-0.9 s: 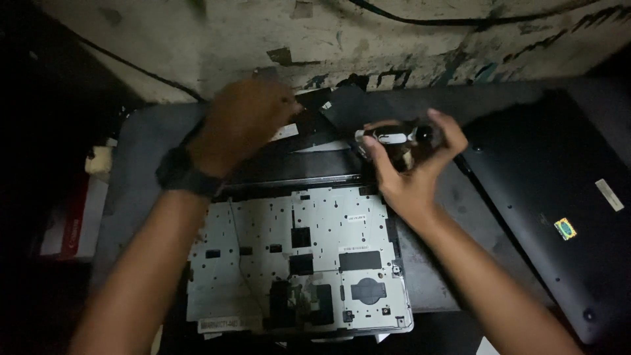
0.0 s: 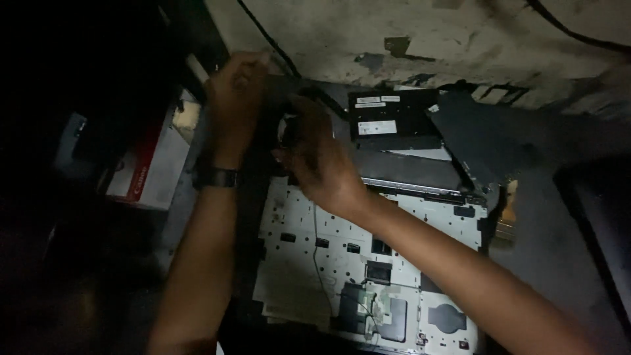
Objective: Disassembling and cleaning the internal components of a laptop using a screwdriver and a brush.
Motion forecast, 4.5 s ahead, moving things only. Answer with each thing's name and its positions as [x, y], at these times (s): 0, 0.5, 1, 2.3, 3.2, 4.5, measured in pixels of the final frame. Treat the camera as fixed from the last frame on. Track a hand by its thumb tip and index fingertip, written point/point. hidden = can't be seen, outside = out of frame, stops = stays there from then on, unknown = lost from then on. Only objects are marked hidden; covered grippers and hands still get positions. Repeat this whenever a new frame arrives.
small black and white device: [292, 131] [292, 131] [288, 137] [283, 161] [289, 159] [293, 149]
right hand: [284, 154]/[297, 99] [282, 158]/[303, 100] [284, 157]/[284, 144] [275, 176]/[268, 142] [279, 172]/[276, 143] [274, 163]/[282, 118]

